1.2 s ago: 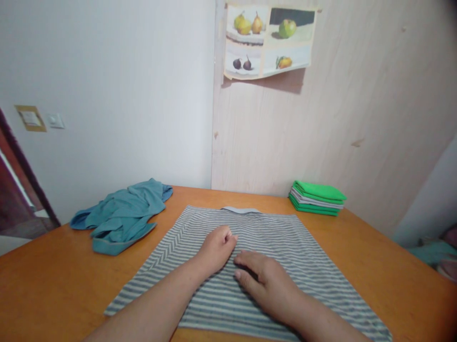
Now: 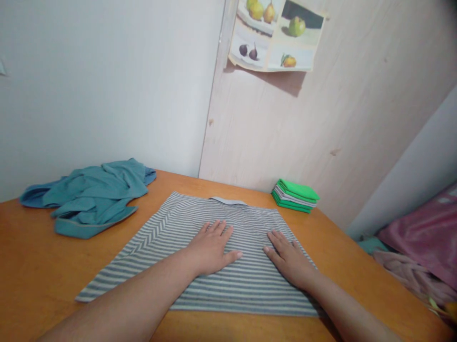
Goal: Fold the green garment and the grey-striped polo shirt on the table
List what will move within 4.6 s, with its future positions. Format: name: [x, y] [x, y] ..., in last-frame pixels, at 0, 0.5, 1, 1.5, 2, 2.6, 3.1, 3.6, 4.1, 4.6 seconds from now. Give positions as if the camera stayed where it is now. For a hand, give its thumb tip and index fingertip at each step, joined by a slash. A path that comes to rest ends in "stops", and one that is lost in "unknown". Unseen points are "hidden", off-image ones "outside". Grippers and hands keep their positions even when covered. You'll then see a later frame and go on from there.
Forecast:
right hand: [266, 248]/[268, 235] [280, 216]/[279, 222] [274, 218]/[274, 223] [272, 213]/[272, 218] [241, 220]/[247, 211] [256, 224]/[263, 216] [267, 225]/[270, 221] [287, 224]/[285, 224] [282, 241]/[284, 232] [293, 243]/[293, 235]

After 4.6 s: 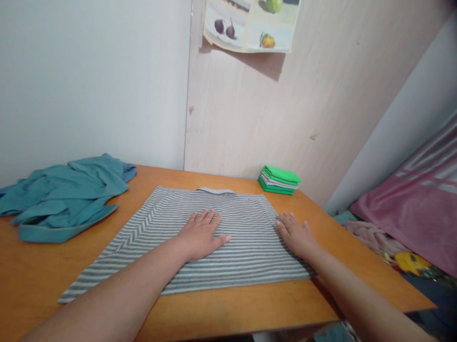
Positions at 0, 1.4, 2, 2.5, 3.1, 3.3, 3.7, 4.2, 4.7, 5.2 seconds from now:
left hand: [230, 238]/[221, 216] [231, 238]/[221, 217] [232, 240]/[222, 218] [232, 241]/[221, 218] [224, 227]/[216, 209] [203, 209]/[195, 200] [201, 215]/[184, 206] stops
right hand: [277, 224]/[278, 216] [253, 222]/[258, 212] [249, 211]/[254, 207] [247, 217]/[249, 210] stops

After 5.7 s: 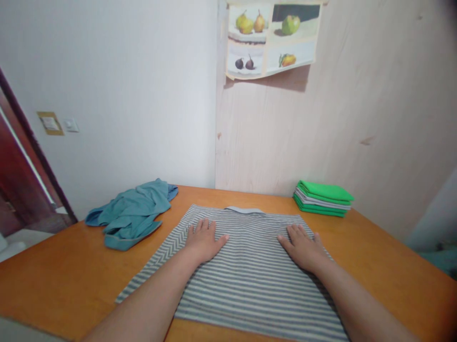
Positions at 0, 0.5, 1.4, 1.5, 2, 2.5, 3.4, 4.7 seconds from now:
left hand: [227, 235]/[213, 223] [230, 236]/[214, 223] [228, 236]/[215, 223] [229, 236]/[215, 223] [223, 224]/[211, 215] [246, 218]/[237, 210] [265, 225]/[267, 219] [279, 230]/[272, 220]
right hand: [281, 237]/[288, 228] [283, 240]/[288, 231] [273, 243]/[279, 231] [272, 242]/[278, 231] [270, 239]/[276, 229] [269, 239]/[275, 228] [268, 238]/[276, 227] [296, 232]/[295, 226]

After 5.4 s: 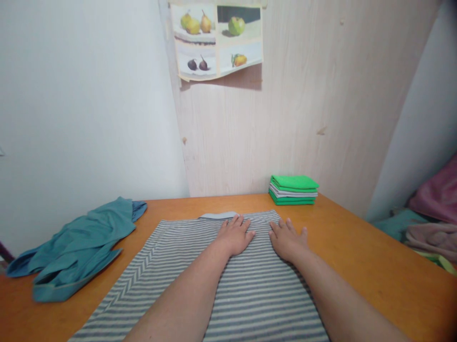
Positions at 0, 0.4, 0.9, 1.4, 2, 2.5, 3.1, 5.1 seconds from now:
right hand: [272, 231]/[272, 223] [262, 236]/[265, 227] [260, 234]/[264, 224] [260, 233]/[266, 222] [257, 236]/[265, 225] [258, 239]/[265, 227] [261, 240]/[266, 228] [327, 250]/[320, 244]

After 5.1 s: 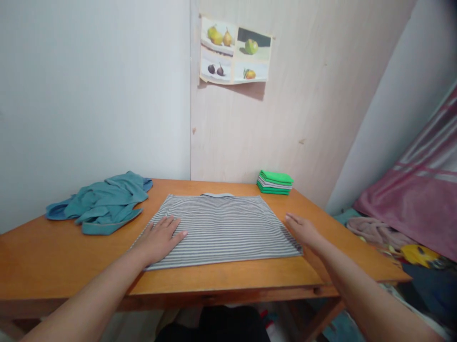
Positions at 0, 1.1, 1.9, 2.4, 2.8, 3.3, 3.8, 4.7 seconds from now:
left hand: [185, 234]/[180, 221] [256, 234]/[257, 227] [286, 243]/[291, 244] [286, 242]/[290, 241] [283, 239]/[287, 235] [282, 240]/[289, 240] [267, 219]/[264, 211] [244, 206]/[248, 212]
right hand: [291, 217]/[287, 216] [296, 246]/[303, 252] [302, 246]/[296, 248] [301, 247]/[301, 251] [301, 252]/[301, 253] [297, 235]/[298, 238] [286, 229]/[287, 228] [274, 211]/[274, 213]

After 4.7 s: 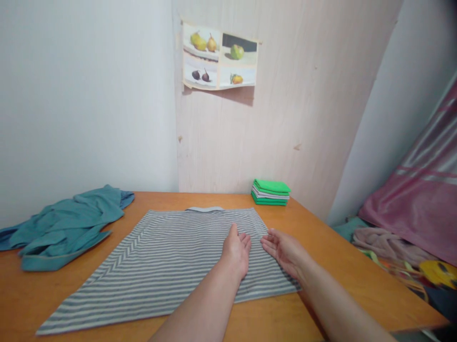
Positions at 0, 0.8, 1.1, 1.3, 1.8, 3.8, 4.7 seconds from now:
left hand: [233, 224]/[239, 230] [222, 223]/[228, 232] [222, 223]/[228, 232] [221, 224]/[229, 231] [216, 225]/[224, 227] [200, 225]/[194, 224] [173, 239]/[167, 237]
right hand: [268, 230]/[269, 231] [257, 216]/[256, 217] [254, 211]/[250, 214] [247, 213]/[244, 214] [238, 223]/[240, 217] [235, 235]/[240, 225] [233, 234]/[240, 225]

